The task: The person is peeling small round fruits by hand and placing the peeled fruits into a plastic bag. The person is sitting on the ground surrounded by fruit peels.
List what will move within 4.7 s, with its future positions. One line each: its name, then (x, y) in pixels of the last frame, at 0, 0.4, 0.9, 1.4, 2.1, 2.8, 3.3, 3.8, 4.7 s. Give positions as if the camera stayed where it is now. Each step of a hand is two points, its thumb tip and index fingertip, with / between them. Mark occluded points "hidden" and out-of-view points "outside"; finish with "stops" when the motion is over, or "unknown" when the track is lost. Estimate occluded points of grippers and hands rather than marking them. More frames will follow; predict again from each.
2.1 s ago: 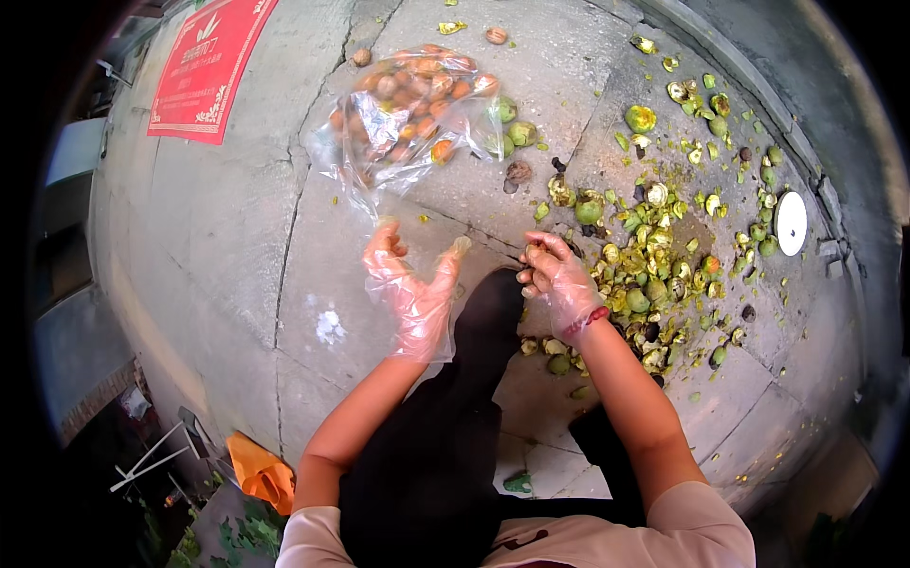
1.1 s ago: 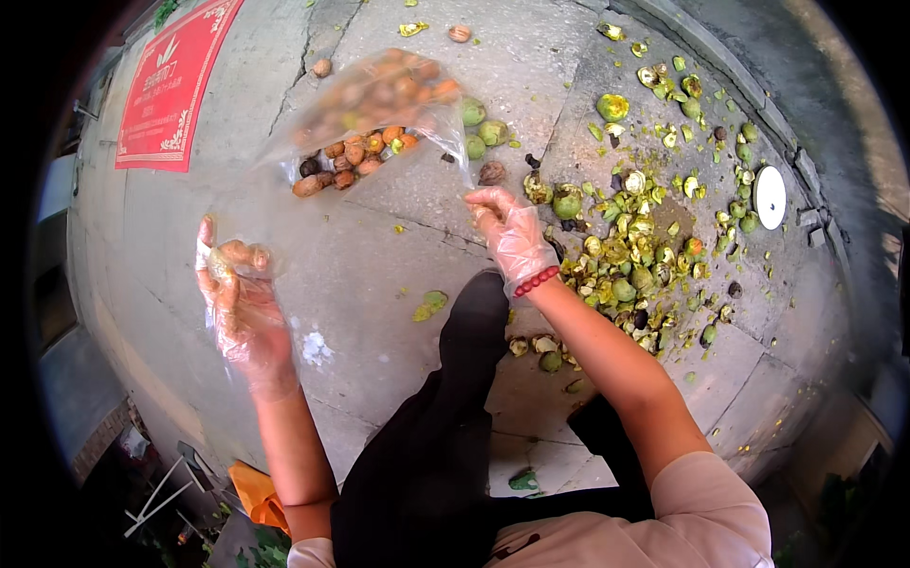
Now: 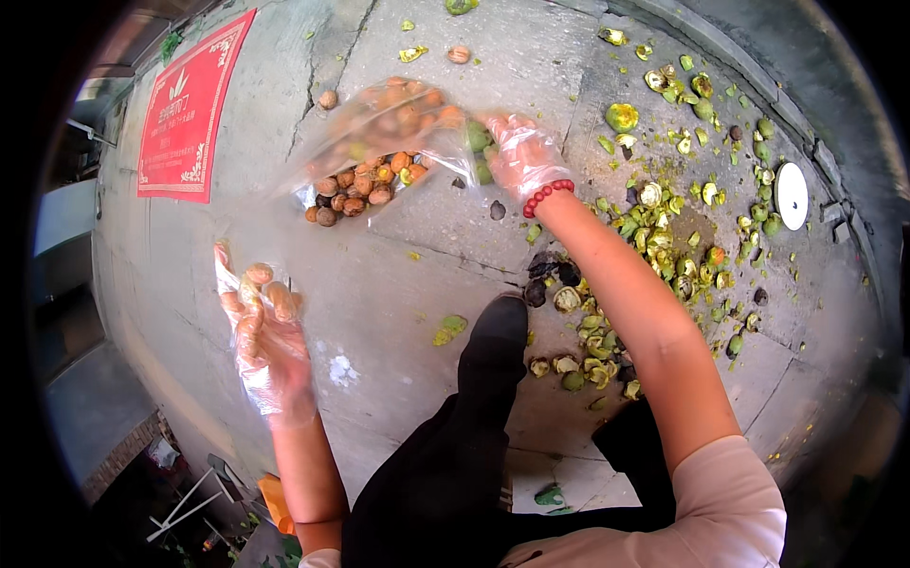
clear plastic bag of peeled walnuts: (367, 163) (387, 169) (401, 182) (406, 175) stops
round green walnut: (479, 138) (471, 168) (798, 185) (775, 227) stops
green walnut in husk: (485, 170) (485, 170) (485, 170) (462, 269) (448, 335) (876, 207) (658, 153) (633, 131) (683, 256)
left hand: (258, 309)/(228, 247) (298, 340)/(263, 266) (369, 329)/(317, 312) (414, 349)/(387, 333) (428, 318)/(427, 312) (515, 309)/(521, 305) (516, 309)/(522, 306) (506, 329)/(512, 323) (522, 331)/(526, 327)
right hand: (497, 143)/(489, 119) (466, 166)/(472, 149) (817, 194)/(813, 174) (706, 247)/(726, 234) (729, 288)/(742, 271) unknown

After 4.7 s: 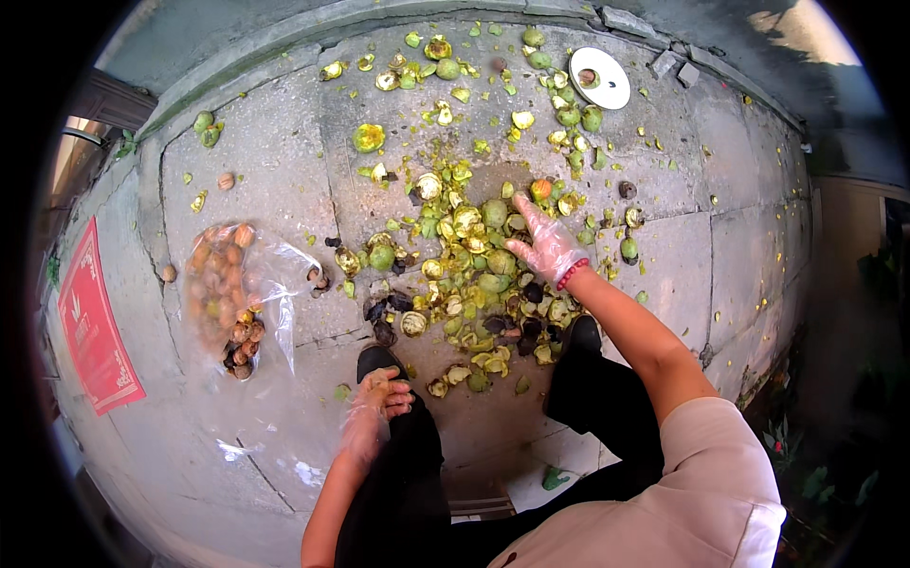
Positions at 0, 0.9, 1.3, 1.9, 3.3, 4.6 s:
green walnut in husk: (495, 213) (422, 305) (422, 324) (409, 325) (451, 105) (451, 105)
left hand: (383, 376)/(392, 367) (405, 330)/(400, 297) (404, 337)/(410, 318) (404, 340)/(405, 321) (385, 359)/(400, 359) (415, 371)/(421, 367)
right hand: (509, 233)/(517, 192) (412, 342)/(407, 296) (411, 325)/(404, 316) (403, 337)/(391, 313) (524, 216)/(536, 188) (514, 196)/(531, 164)

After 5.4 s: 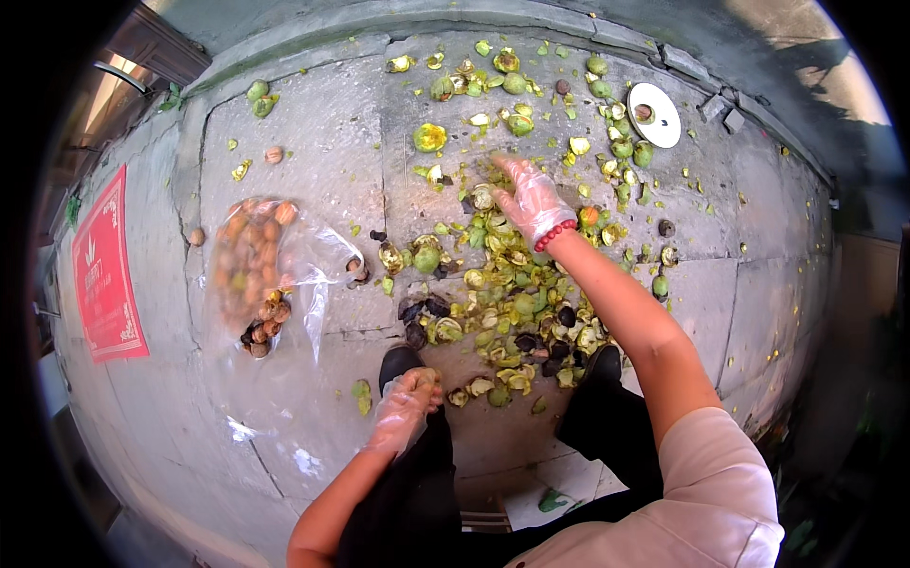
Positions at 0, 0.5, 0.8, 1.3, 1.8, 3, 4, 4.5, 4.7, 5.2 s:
green walnut in husk: (520, 124) (520, 124) (520, 124) (520, 124) (520, 124) (520, 124) (520, 124) (497, 156) (526, 141) (526, 141)
split yellow-green walnut: (429, 138) (431, 167) (679, 76) (551, 201) (570, 179) (530, 219) (489, 129) (542, 141) (560, 146) (717, 167)
right hand: (500, 192)/(499, 159) (420, 186)/(426, 162) (689, 45)/(668, 40) (561, 247)/(578, 219) (563, 192)/(574, 166) (523, 235)/(529, 205) (526, 176)/(521, 145) (498, 171)/(500, 147) (567, 125)/(556, 130) (540, 267)/(547, 223)

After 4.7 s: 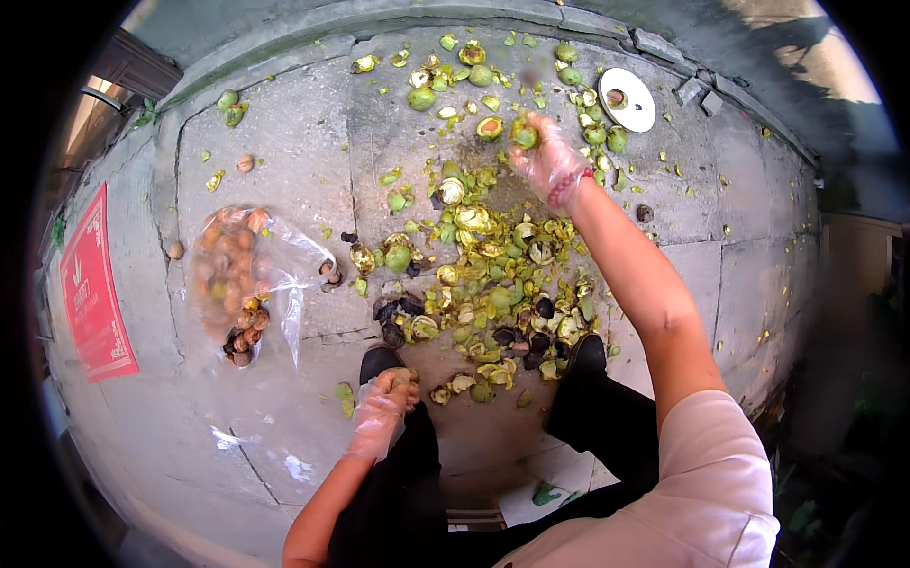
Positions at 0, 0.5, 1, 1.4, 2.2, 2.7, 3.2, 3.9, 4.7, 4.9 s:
split yellow-green walnut: (525, 136) (690, 148) stops
cracked green walnut: (397, 256) (397, 256) (397, 256) (397, 256) (397, 256) (397, 256) (397, 256) (374, 291) (487, 222) (518, 204)
left hand: (406, 379)/(412, 376) (409, 387)/(415, 384) (385, 364)/(382, 353) (385, 373)/(392, 368) (392, 385)/(398, 378) (396, 384)/(401, 376) (399, 384)/(404, 375) (401, 382)/(406, 375) (394, 383)/(398, 378) (394, 391)/(399, 385)
right hand: (527, 114)/(517, 121) (511, 260)/(515, 215) (544, 233)/(546, 211) (511, 258)/(503, 236) (553, 304)/(545, 289) (525, 356)/(505, 330) (463, 297)/(449, 271) (379, 311)/(375, 274) (867, 119)/(849, 92) (553, 214)/(566, 184)

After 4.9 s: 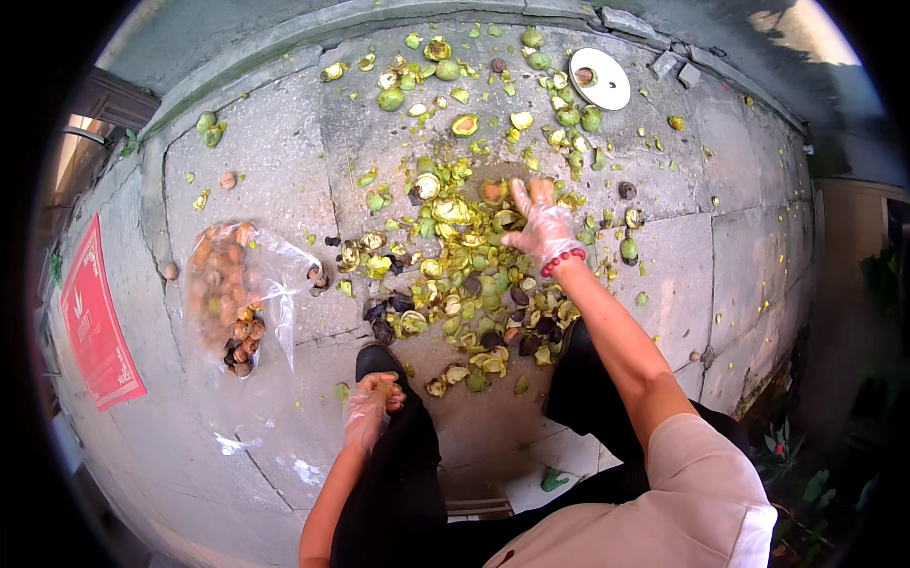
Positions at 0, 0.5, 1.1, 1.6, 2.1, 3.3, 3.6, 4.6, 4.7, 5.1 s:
cracked green walnut: (492, 192) (495, 126) hidden (486, 118) (509, 178) (402, 341) (395, 336) (499, 300) (501, 300) (492, 307)
left hand: (390, 386)/(394, 381) (388, 389)/(394, 388) (379, 395)/(384, 393) (390, 391)/(395, 388) (383, 389)/(387, 384) (405, 342)/(394, 316) (402, 341)/(388, 309) (483, 302)/(480, 280) (485, 305)/(477, 283) (471, 296)/(471, 285)
right hand: (528, 198)/(539, 168) (503, 138)/(504, 109) outside (532, 204)/(538, 179) (506, 189)/(504, 175) (400, 319)/(401, 312) (390, 319)/(392, 318) (509, 292)/(487, 273) (511, 294)/(489, 274) (509, 301)/(494, 281)

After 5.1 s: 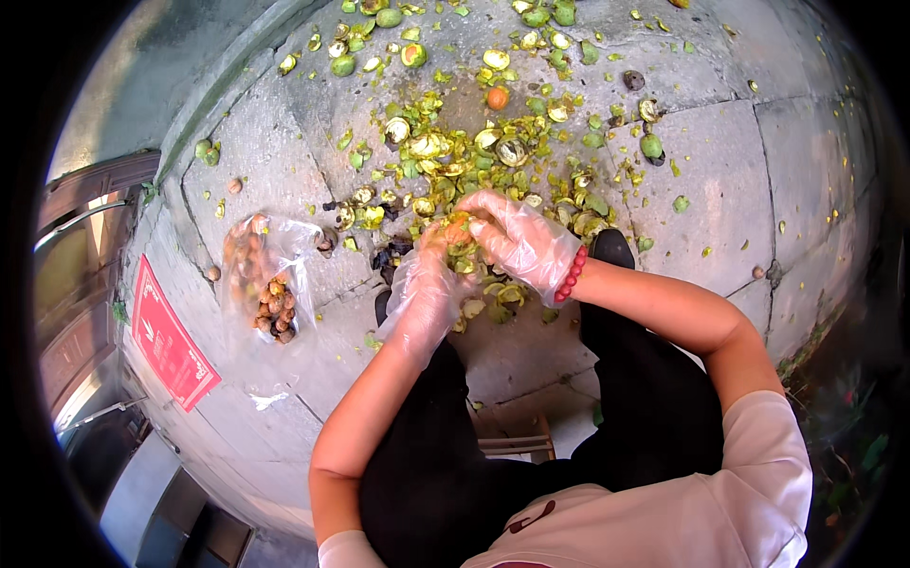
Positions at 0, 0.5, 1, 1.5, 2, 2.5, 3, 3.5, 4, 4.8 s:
cracked green walnut: (456, 234) (453, 235) (446, 250) hidden hidden hidden hidden hidden hidden hidden
dark brown walnut: (324, 240) (324, 240) (324, 240) (324, 240) (367, 236) (419, 234) (419, 230) (427, 239) (407, 251) hidden
left hand: (442, 226)/(453, 214) (459, 251)/(455, 228) (453, 247)/(453, 229) (370, 252)/(356, 228) (384, 247)/(369, 222) (430, 237)/(432, 221) (418, 241)/(418, 212) (434, 235)/(439, 228) (396, 262)/(420, 224) (414, 252)/(430, 250)
right hand: (476, 225)/(462, 206) (482, 240)/(447, 219) (460, 245)/(461, 242) (471, 233)/(465, 226) (439, 242)/(428, 231) (422, 227)/(415, 215) (419, 205)/(411, 219) (424, 228)/(414, 228) (446, 203)/(441, 209) (433, 276)/(436, 275)

